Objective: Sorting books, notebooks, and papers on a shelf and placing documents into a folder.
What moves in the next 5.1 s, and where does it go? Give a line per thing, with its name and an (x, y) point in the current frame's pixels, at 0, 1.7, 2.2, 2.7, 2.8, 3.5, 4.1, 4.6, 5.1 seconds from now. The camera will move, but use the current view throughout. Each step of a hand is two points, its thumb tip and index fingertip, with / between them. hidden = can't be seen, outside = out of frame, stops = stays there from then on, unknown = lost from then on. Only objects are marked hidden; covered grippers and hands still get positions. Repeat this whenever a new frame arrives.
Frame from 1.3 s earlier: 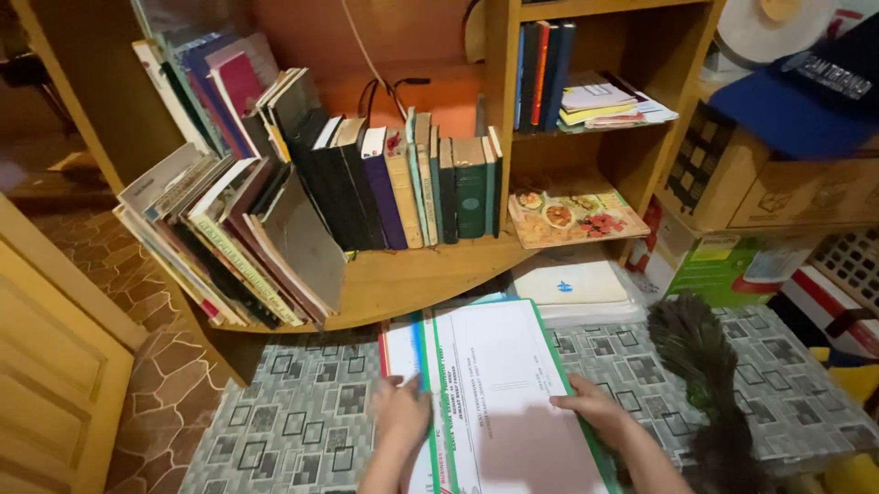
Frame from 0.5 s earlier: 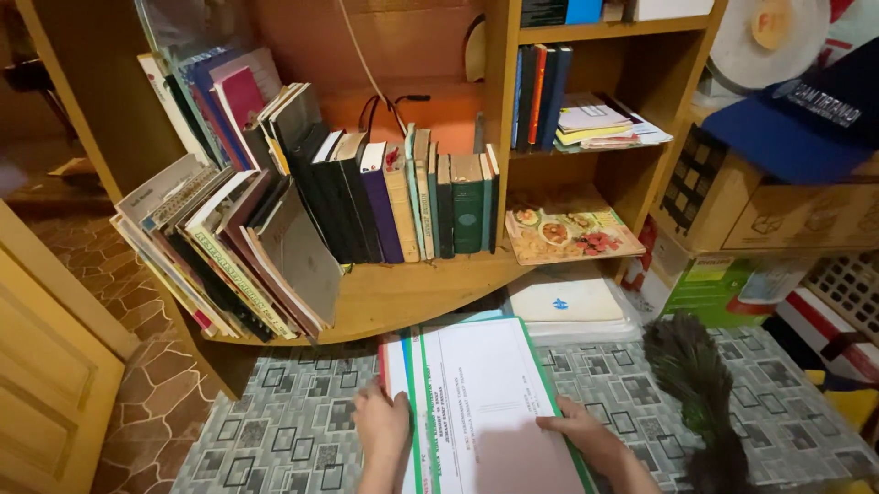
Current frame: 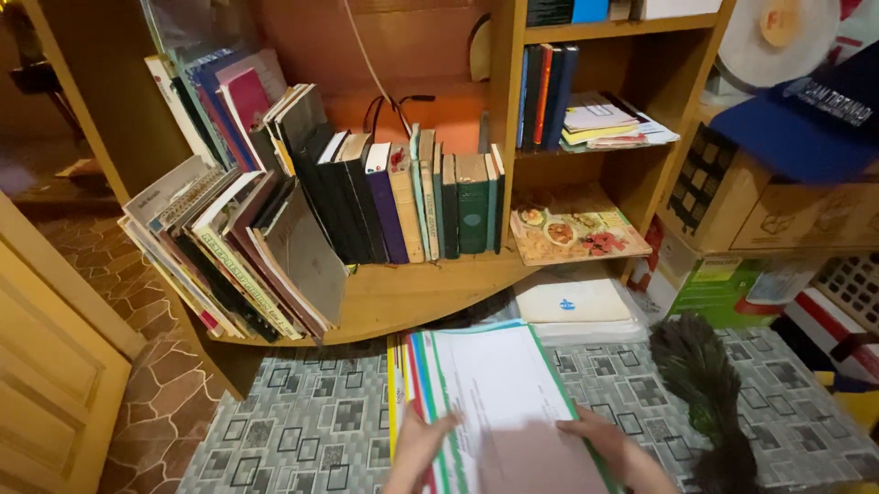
stack of folders with green-bordered cover: (500, 419) (486, 337) (591, 362) (587, 370) (577, 354) (568, 312) (580, 307) (605, 363) (641, 326)
left hand: (454, 412)/(426, 400) (432, 393)/(422, 376) (520, 409)/(508, 383) (540, 402)/(534, 389) (537, 380)/(530, 372) (526, 316)/(514, 308) (533, 315)/(526, 312) (543, 348)/(545, 349) (568, 321)/(549, 294)
right hand: (557, 416)/(556, 415) (526, 403)/(529, 384) unknown

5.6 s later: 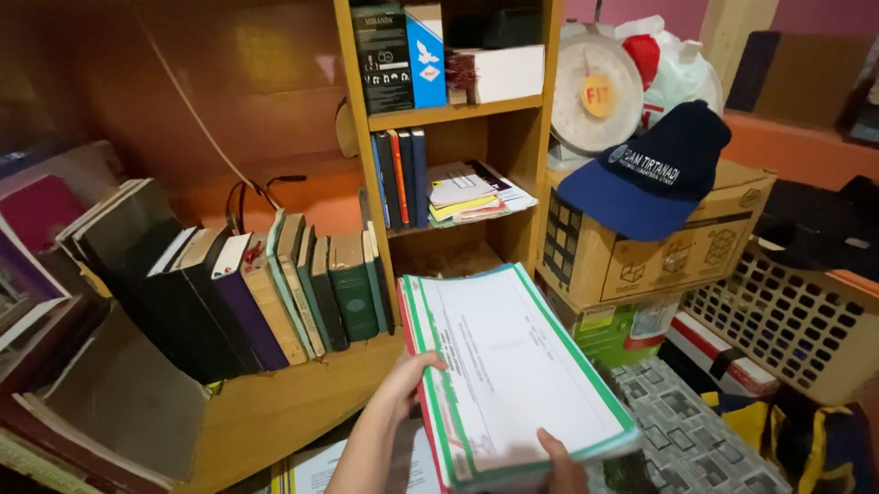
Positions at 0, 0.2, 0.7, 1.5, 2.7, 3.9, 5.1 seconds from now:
stack of folders with green-bordered cover: (505, 370) (492, 347) (478, 308) (491, 379) stops
yellow folder stack with printed papers: (319, 469) (319, 469) (319, 469) outside outside (505, 357) (473, 306)
left hand: (444, 367)/(439, 342) (433, 353)/(427, 337) (471, 382)/(417, 343) outside outside (453, 434)/(424, 397) (474, 357)/(443, 330)
right hand: (546, 458)/(550, 441) (517, 432)/(522, 394) (509, 336)/(490, 338) outside/(448, 479) outside (569, 371)/(565, 370) (529, 350)/(553, 351)

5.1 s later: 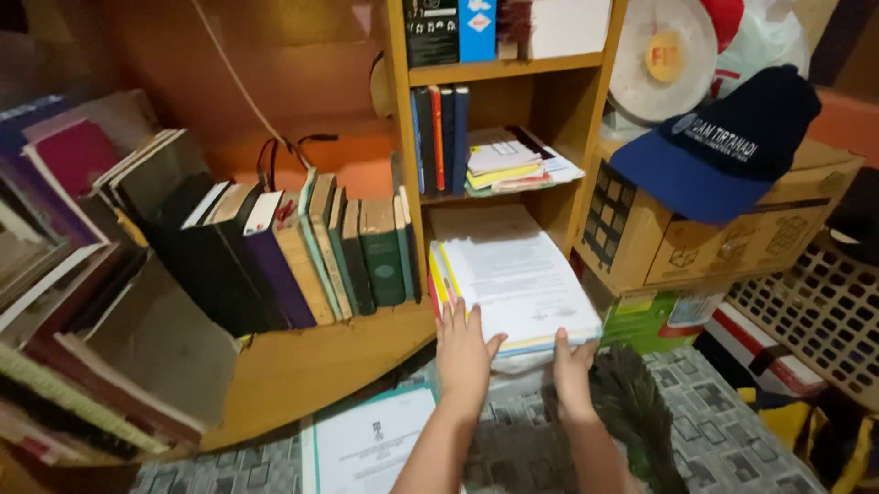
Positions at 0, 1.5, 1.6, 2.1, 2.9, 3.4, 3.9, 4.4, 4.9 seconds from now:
teal folder stack with white title page: (371, 445) (422, 491) (442, 481) (516, 411) (501, 393) (533, 422) stops
left hand: (505, 335)/(473, 304) (371, 493)/(354, 476) (387, 475)/(376, 463) (457, 396)/(450, 384) (439, 389)/(425, 377) (297, 456)/(300, 435) (175, 491)/(196, 450) (201, 458)/(228, 422) (220, 448)/(249, 415)
right hand: (564, 331)/(588, 334) outside/(495, 475) outside/(525, 481) (566, 395)/(573, 374) (549, 377)/(577, 356) (529, 416)/(526, 406) (503, 397)/(481, 391) (477, 393)/(462, 373) (472, 388)/(458, 371)

